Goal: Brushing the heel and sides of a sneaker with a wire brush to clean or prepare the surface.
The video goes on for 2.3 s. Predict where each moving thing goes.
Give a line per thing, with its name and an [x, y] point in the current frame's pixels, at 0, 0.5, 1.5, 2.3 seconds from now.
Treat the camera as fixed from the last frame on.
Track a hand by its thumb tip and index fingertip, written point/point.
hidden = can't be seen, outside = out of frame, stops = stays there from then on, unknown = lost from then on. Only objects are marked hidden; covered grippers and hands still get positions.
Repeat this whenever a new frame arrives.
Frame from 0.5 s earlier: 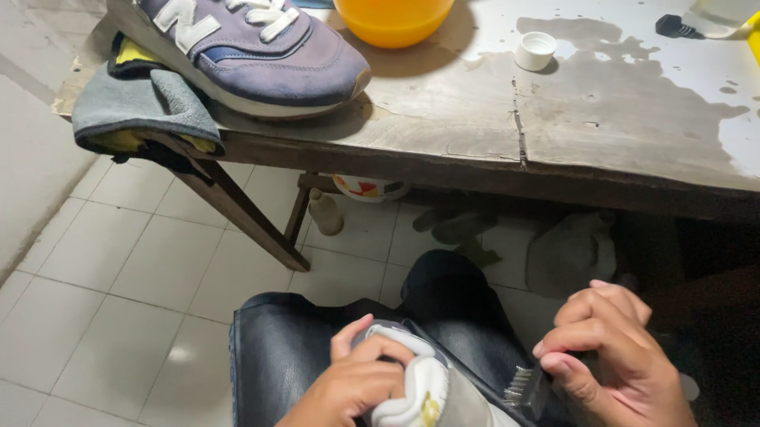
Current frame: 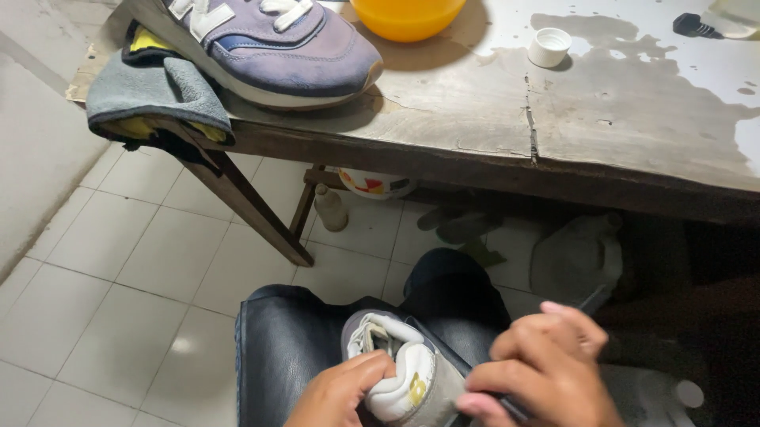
white, grey and navy sneaker with gold heel logo: [399, 370] [406, 351] [413, 356] [411, 359]
small wire brush: [518, 374] [475, 356] [494, 356] [507, 356]
left hand: [415, 421]/[391, 393] [411, 422]/[382, 395] [386, 402]/[370, 404] [380, 387]/[368, 392]
right hand: [459, 392]/[474, 381] [421, 388]/[440, 373] [452, 357]/[463, 348] [443, 382]/[464, 379]

